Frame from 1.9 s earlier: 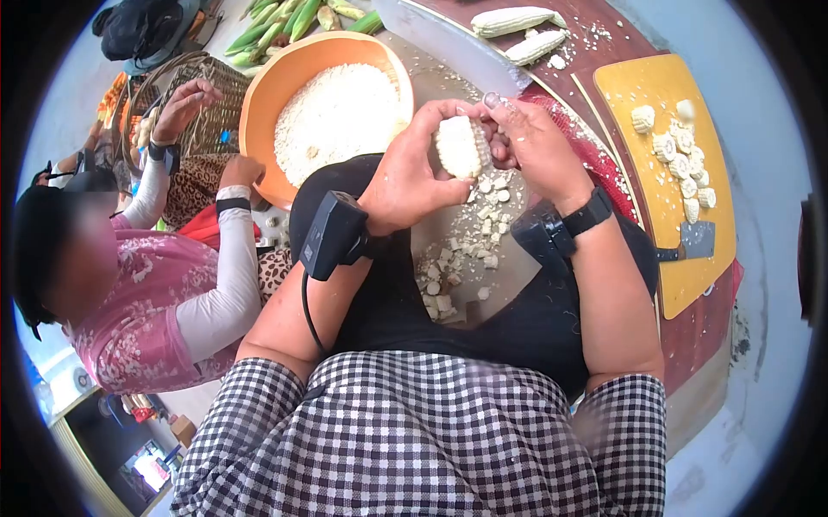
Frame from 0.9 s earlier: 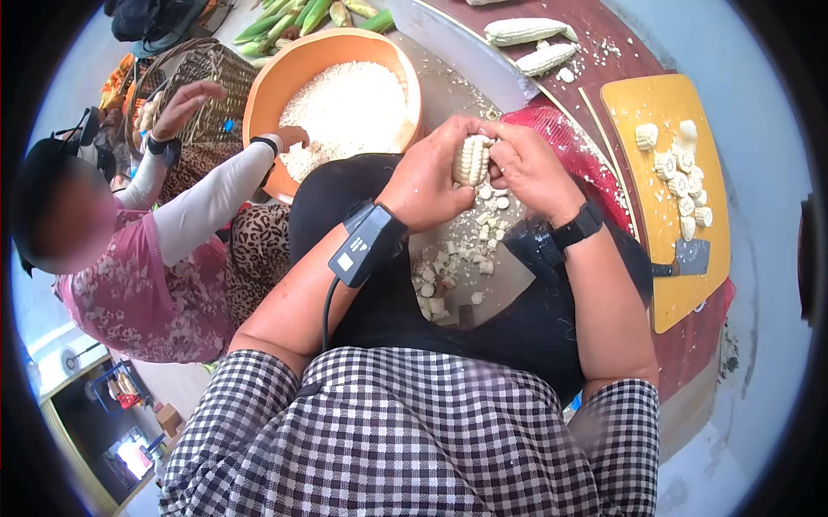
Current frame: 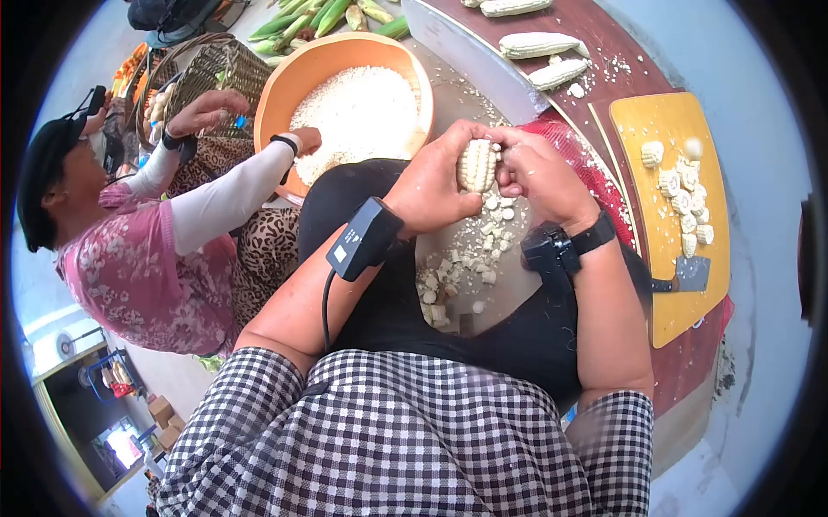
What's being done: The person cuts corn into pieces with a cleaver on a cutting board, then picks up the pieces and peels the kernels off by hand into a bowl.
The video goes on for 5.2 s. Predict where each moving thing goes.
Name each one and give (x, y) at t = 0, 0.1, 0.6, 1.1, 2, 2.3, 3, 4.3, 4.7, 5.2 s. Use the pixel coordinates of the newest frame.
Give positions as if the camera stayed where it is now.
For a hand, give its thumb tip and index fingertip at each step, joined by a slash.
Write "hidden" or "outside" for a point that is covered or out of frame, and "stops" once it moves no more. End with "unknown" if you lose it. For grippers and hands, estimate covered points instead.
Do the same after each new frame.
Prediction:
short piece of white corn cob: (477, 165) (476, 163) (475, 151) (476, 155) (476, 147) (478, 139) (479, 130) (475, 138) (473, 133) (472, 124)
left hand: (477, 194)/(494, 138) (477, 193)/(493, 139) (473, 180)/(487, 127) (477, 180)/(495, 135) (479, 173)/(496, 129) (479, 166)/(497, 120) (482, 160)/(499, 110) (476, 165)/(491, 121) (477, 162)/(491, 116) (484, 151)/(490, 106)
right hand: (500, 147)/(477, 147) (497, 142)/(475, 144) (496, 138)/(474, 134) (490, 146)/(480, 148) (494, 146)/(475, 140) (499, 132)/(476, 129) (505, 122)/(478, 114) (495, 146)/(475, 134) (490, 146)/(478, 150) (496, 134)/(485, 137)

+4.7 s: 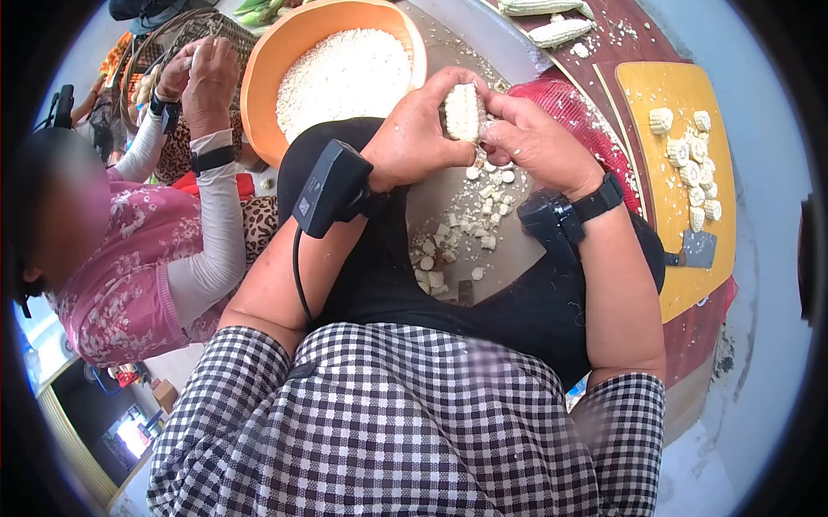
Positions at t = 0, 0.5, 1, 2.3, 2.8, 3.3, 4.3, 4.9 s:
short piece of white corn cob: (463, 112) (461, 104) (464, 107) (459, 81) (478, 110) (482, 121) (484, 115) (483, 113)
left hand: (469, 148)/(485, 93) (477, 136)/(484, 81) (476, 141)/(484, 86) (489, 114)/(470, 48) (482, 137)/(495, 83) (479, 146)/(499, 94) (491, 149)/(498, 89) (486, 142)/(497, 85)
right hand: (484, 128)/(470, 131) (491, 117)/(478, 120) (487, 123)/(478, 128) (494, 82)/(475, 101) (492, 95)/(475, 100) (495, 108)/(476, 108) (505, 102)/(482, 101) (500, 93)/(476, 96)

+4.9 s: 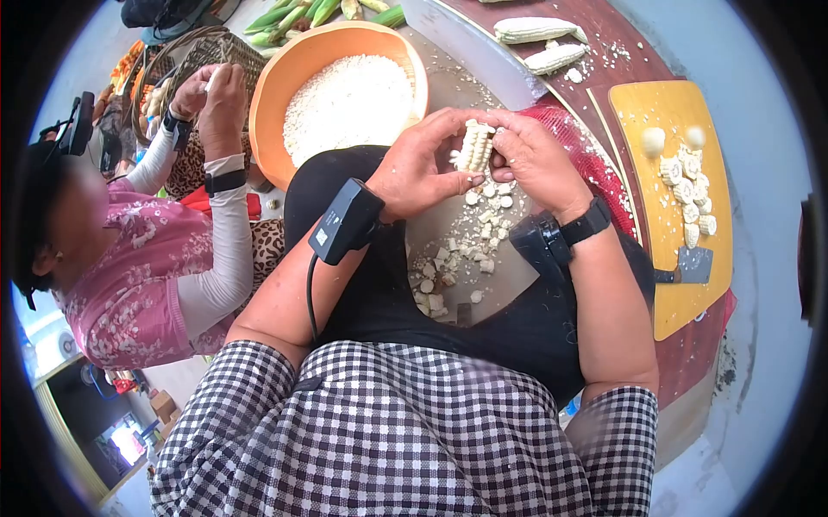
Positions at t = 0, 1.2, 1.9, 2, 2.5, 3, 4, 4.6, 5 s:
short piece of white corn cob: (475, 147) (474, 140) (472, 138) (470, 134) (471, 135) (461, 126) (463, 120) (452, 113) (420, 139)
left hand: (477, 175)/(488, 121) (486, 174)/(490, 115) (480, 174)/(485, 111) (480, 172)/(484, 108) (480, 171)/(480, 112) (474, 165)/(472, 105) (475, 158)/(473, 98) (463, 144)/(469, 93) (416, 181)/(448, 116)
right hand: (490, 128)/(469, 131) (490, 135)/(469, 133) (486, 138)/(467, 139) (484, 140)/(463, 137) (483, 144)/(460, 139) (481, 140)/(458, 135) (489, 120)/(468, 127) (505, 102)/(493, 107) (457, 43)/(433, 51)

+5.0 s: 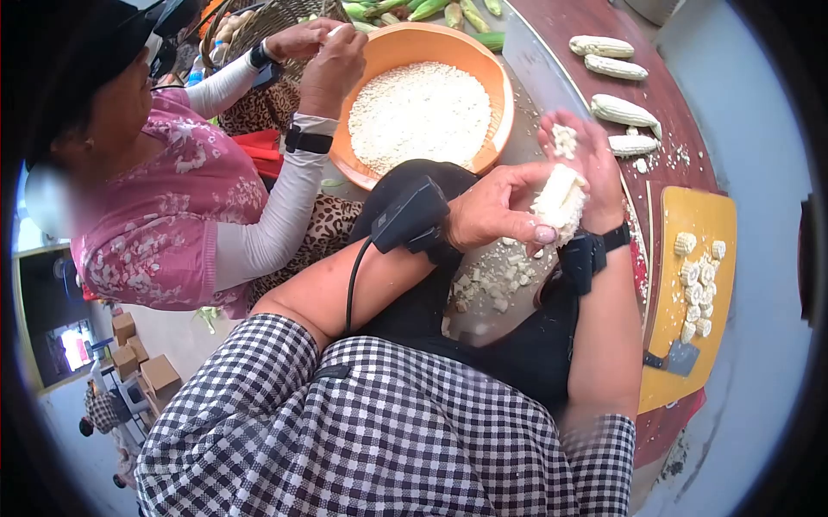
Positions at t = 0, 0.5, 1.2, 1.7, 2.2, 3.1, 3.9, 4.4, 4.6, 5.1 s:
short piece of white corn cob: (560, 202) (475, 123) (553, 167) (571, 168) (569, 173) (571, 189) stops
left hand: (551, 238)/(582, 191) (491, 148)/(484, 102) (562, 211)/(559, 150) (576, 194)/(577, 161) (577, 208)/(579, 159) (574, 222)/(576, 174) (560, 224)/(565, 179) (566, 225)/(571, 182) (562, 225)/(570, 179) (569, 227)/(575, 176)
right hand: (587, 117)/(562, 112) (494, 69)/(462, 71) (569, 192)/(570, 182) (592, 214)/(593, 209) (596, 204)/(588, 203) (579, 213)/(562, 206) (574, 215)/(564, 210) (580, 215)/(563, 209) (577, 213)/(565, 205) (589, 212)/(570, 211)

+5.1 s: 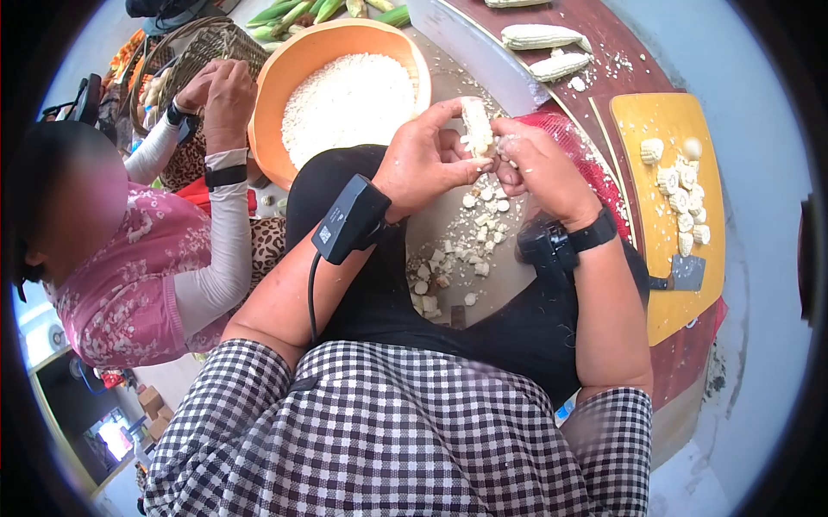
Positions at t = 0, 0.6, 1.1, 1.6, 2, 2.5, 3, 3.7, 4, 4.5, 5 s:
short piece of white corn cob: (476, 127) (481, 141) (476, 137) (480, 141) (478, 141) (481, 143) (479, 145) (461, 143) (442, 175) (422, 288) (419, 298)
left hand: (485, 167)/(478, 112) (478, 174)/(484, 125) (484, 173)/(486, 122) (480, 173)/(487, 121) (475, 173)/(482, 120) (477, 176)/(491, 118) (476, 178)/(493, 116) (459, 174)/(461, 108) (440, 211)/(443, 136) (416, 307)/(432, 257) (405, 326)/(427, 277)
right hand: (500, 144)/(482, 150) (483, 155)/(478, 148) (493, 152)/(480, 142) (489, 137)/(471, 139) (488, 145)/(471, 136) (492, 133)/(473, 135) (494, 144)/(475, 135) (476, 129)/(457, 136) (450, 158)/(437, 170) (433, 265)/(418, 279) (433, 284)/(419, 287)

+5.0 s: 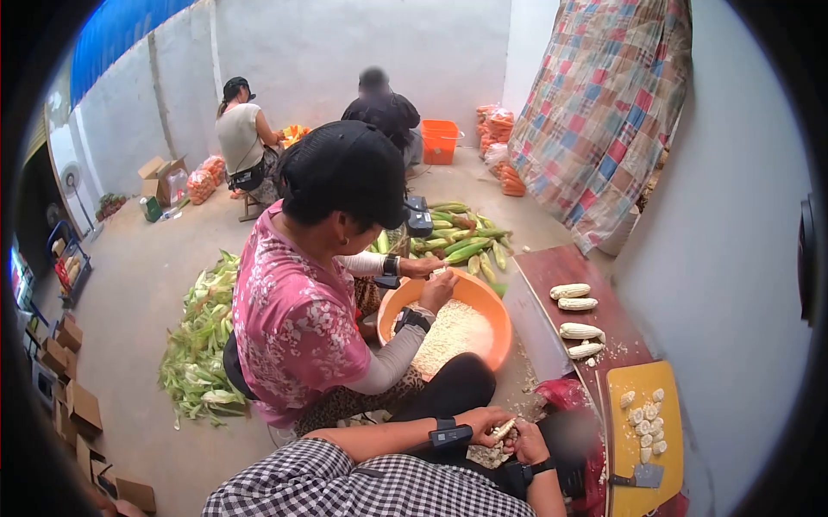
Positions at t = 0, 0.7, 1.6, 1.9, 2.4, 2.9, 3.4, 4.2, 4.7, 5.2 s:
short piece of white corn cob: (505, 429) (502, 429) (500, 430) (500, 430) (505, 418) (505, 423) (504, 422) (506, 415) stops
left hand: (492, 441)/(516, 417) (496, 440)/(518, 414) (492, 440)/(513, 419) (492, 439)/(511, 420) (502, 434)/(520, 414) (499, 439)/(519, 417) (501, 438)/(521, 413) (504, 424)/(510, 416) (503, 407)/(508, 408) (501, 398)/(509, 401)
right hand: (513, 425)/(503, 427) (519, 418)/(508, 419) (513, 418)/(502, 419) (511, 421)/(503, 418) (517, 418)/(508, 409) (517, 417)/(506, 414) (519, 420)/(511, 413) (517, 421)/(518, 419) stops

